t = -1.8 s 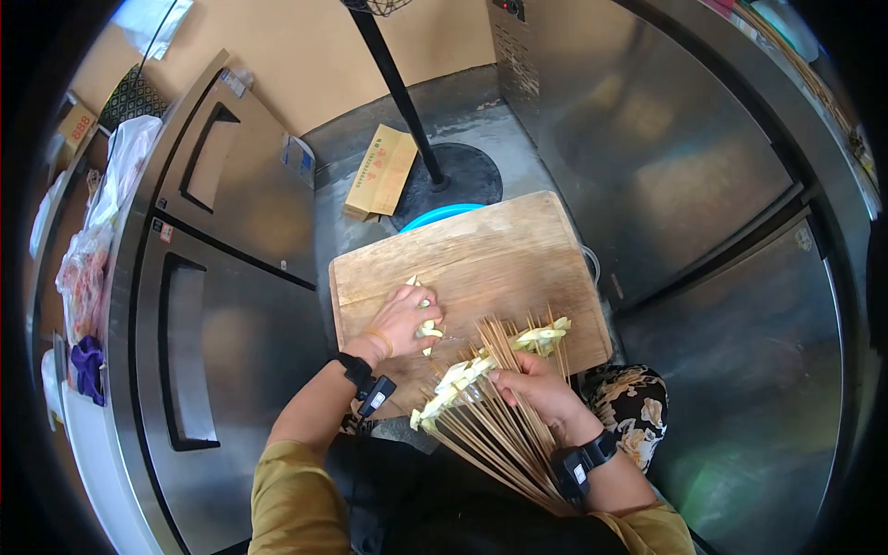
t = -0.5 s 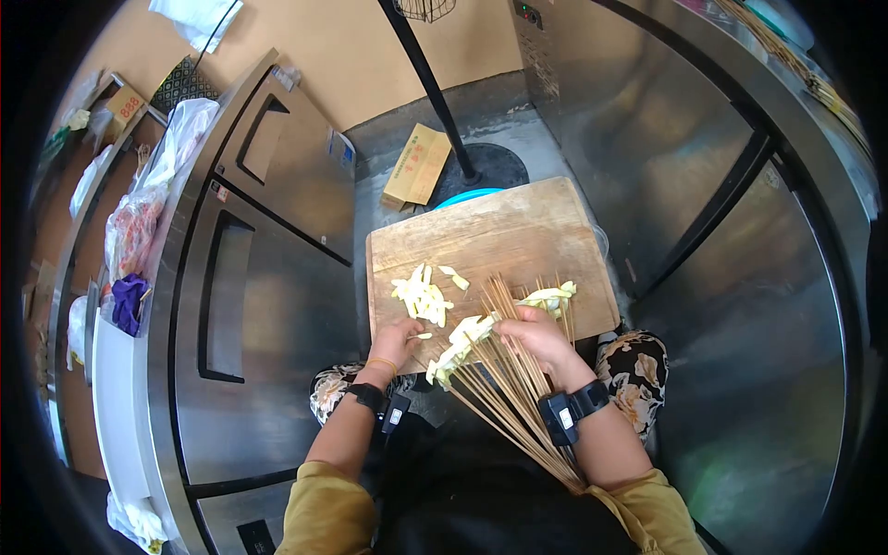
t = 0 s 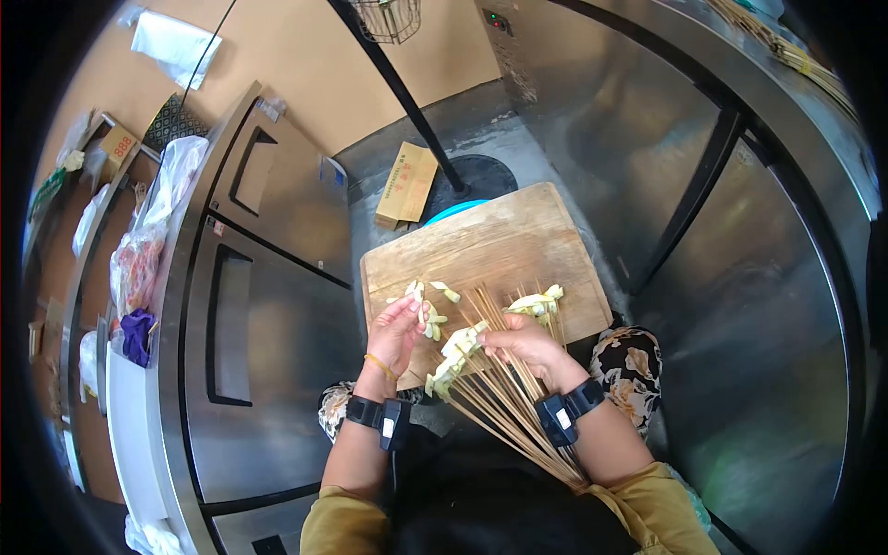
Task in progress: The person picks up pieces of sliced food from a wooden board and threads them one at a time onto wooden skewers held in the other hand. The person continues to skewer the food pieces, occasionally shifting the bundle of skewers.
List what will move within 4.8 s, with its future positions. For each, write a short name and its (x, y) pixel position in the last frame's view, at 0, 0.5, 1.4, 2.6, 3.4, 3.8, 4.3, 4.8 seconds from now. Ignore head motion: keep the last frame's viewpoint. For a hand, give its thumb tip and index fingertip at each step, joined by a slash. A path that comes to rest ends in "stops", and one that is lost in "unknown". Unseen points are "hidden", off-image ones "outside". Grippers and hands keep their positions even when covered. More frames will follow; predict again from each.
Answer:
pale vegetable slice: (419, 293) (454, 293) (452, 296) (486, 324) hidden hidden hidden hidden
pale vegetable slice: hidden hidden hidden hidden (451, 297) (443, 280) (440, 294) (440, 294)
left hand: (414, 307)/(418, 298) (446, 304)/(449, 292) (449, 307)/(448, 294) (475, 336)/(478, 327) (444, 307)/(456, 292) (444, 284)/(447, 275) (430, 294)/(437, 286) (432, 296)/(436, 286)

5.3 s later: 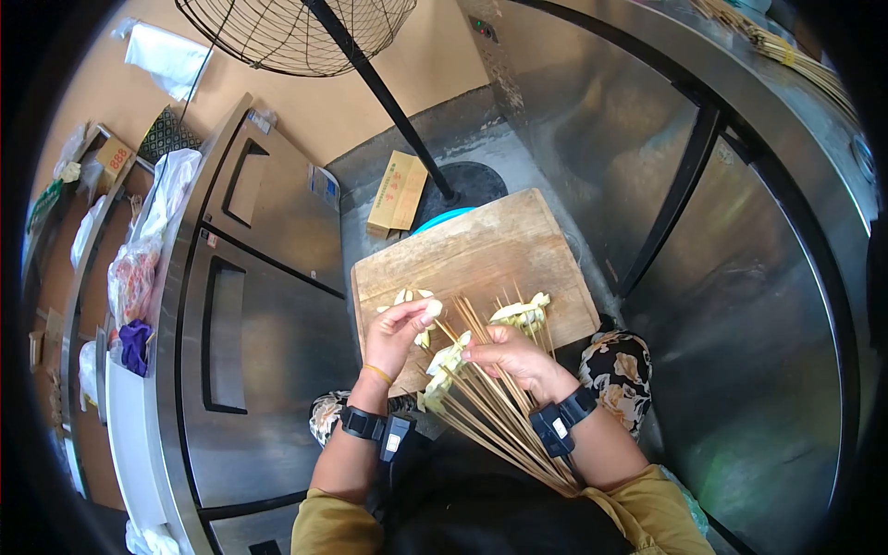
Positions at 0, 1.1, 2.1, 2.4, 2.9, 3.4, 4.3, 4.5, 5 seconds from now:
pale vegetable slice: (431, 311) (457, 333) hidden hidden hidden hidden hidden hidden hidden
pale vegetable slice: hidden hidden (417, 305) (423, 305) (426, 313) (445, 332) stops
left hand: (431, 318)/(431, 303) (421, 303)/(424, 288) (408, 312)/(414, 298) (416, 312)/(422, 298) (421, 318)/(426, 303) (444, 341)/(449, 323) (408, 326)/(409, 316) (405, 330)/(409, 320) (398, 316)/(399, 317)

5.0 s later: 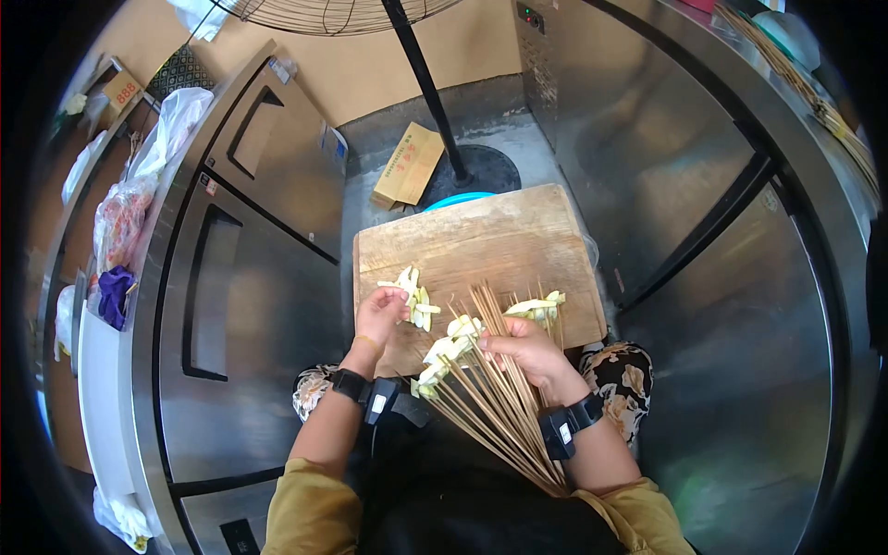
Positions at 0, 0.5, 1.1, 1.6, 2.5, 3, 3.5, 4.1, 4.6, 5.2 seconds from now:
pale vegetable slice: (404, 296) (439, 288) (441, 294) (448, 297) (484, 317) (458, 328) (463, 326) hidden hidden hidden
pale vegetable slice: hidden hidden hidden hidden hidden hidden hidden (444, 293) (454, 312) (477, 332)
left hand: (406, 295)/(406, 296) (425, 292)/(436, 285) (429, 292)/(439, 290) (439, 292)/(446, 288) (487, 324)/(488, 307) (422, 313)/(427, 300) (414, 292)/(420, 291) (437, 301)/(442, 289) (450, 317)/(454, 304) (471, 339)/(472, 329)
right hand: (481, 341)/(484, 338) (478, 345)/(482, 343) (476, 347)/(480, 345) (476, 347)/(480, 345) (503, 331)/(494, 336) (479, 338)/(476, 338) (477, 342)/(480, 340) (473, 346)/(478, 346) (473, 346)/(477, 346) (483, 339)/(481, 340)

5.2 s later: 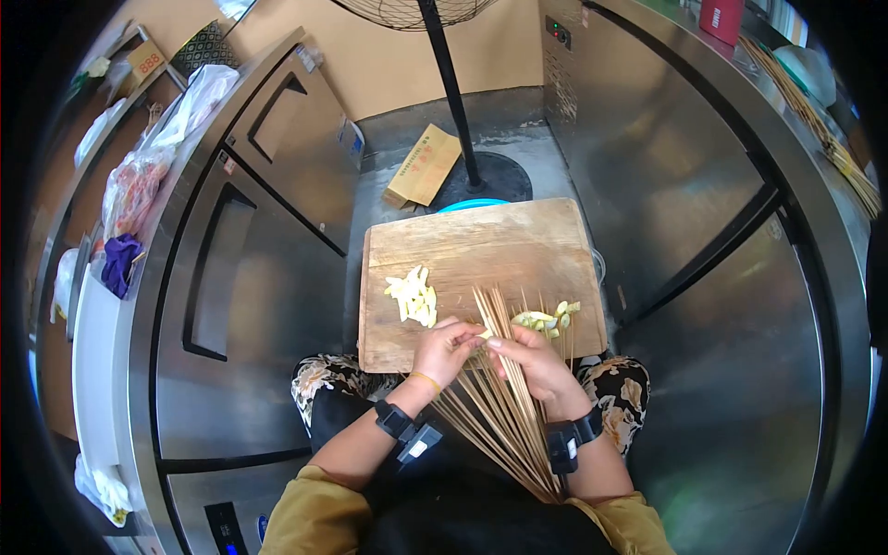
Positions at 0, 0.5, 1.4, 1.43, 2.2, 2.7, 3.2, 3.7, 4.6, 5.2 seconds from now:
pale vegetable slice: hidden (392, 280) (390, 306) (393, 303) (458, 295) (462, 303) (477, 330) (468, 335) hidden hidden
left hand: (478, 341)/(480, 331) (384, 290)/(392, 271) (383, 304)/(386, 299) (385, 303)/(390, 297) (444, 299)/(450, 289) (456, 310)/(455, 297) (471, 339)/(473, 326) (421, 315)/(418, 313) (437, 307)/(440, 295) (444, 307)/(446, 290)
right hand: (492, 341)/(490, 342) (493, 338)/(492, 343) (485, 347)/(488, 345) (484, 347)/(487, 346) (480, 351)/(484, 351) (481, 350)/(487, 352) (489, 345)/(492, 343) (488, 343)/(486, 347) (480, 348)/(483, 348) (479, 354)/(481, 350)

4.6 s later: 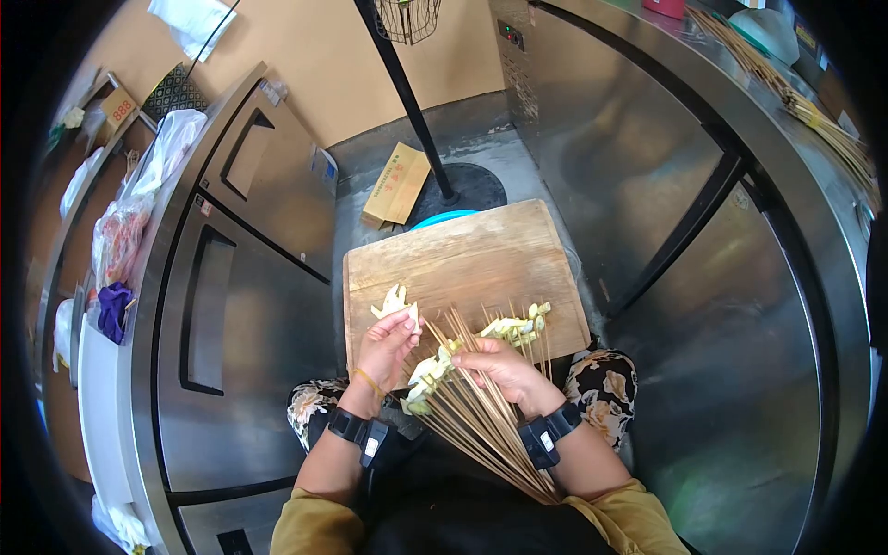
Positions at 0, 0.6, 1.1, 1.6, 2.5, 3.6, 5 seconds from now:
pale vegetable slice: (413, 314) (417, 311) (415, 316) (442, 343) (454, 335) hidden hidden
pale vegetable slice: hidden hidden hidden hidden hidden (375, 312) (444, 342)
left hand: (410, 323)/(413, 312) (417, 323)/(417, 306) (413, 328)/(417, 310) (439, 353)/(442, 338) (450, 344)/(453, 328) (382, 322)/(378, 320) (440, 351)/(444, 339)

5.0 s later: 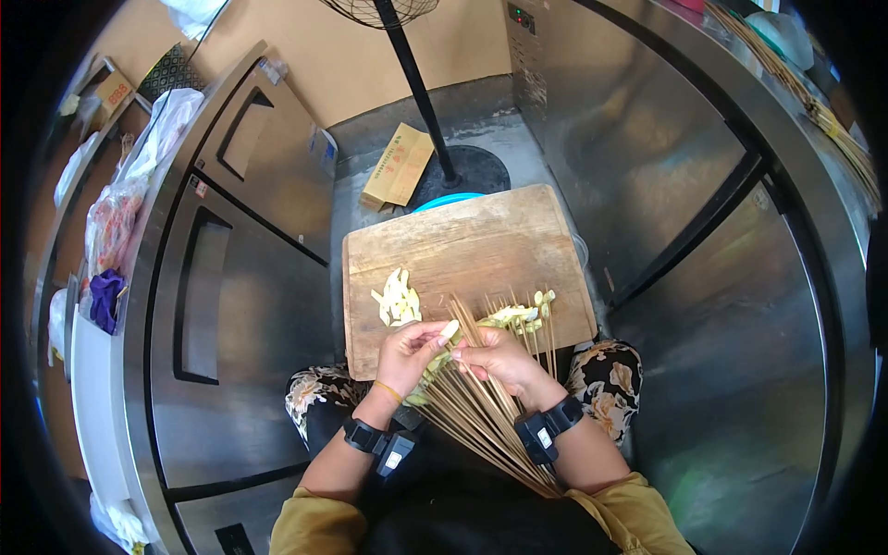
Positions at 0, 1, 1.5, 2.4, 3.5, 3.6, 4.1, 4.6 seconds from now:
pale vegetable slice: hidden hidden (394, 280) (419, 297) (429, 309) (432, 310) (460, 331) (468, 329)
left hand: (445, 339)/(449, 326) (459, 337)/(459, 328) (395, 292)/(388, 278) (406, 299)/(413, 291) (430, 315)/(429, 303) (434, 318)/(433, 304) (459, 340)/(460, 322) (469, 339)/(472, 319)
right hand: (454, 354)/(458, 351) (474, 343)/(468, 343) (459, 343)/(462, 340) (459, 352)/(460, 349) (461, 354)/(463, 352) (461, 354)/(465, 352) (465, 346)/(468, 342) (474, 340)/(467, 346)

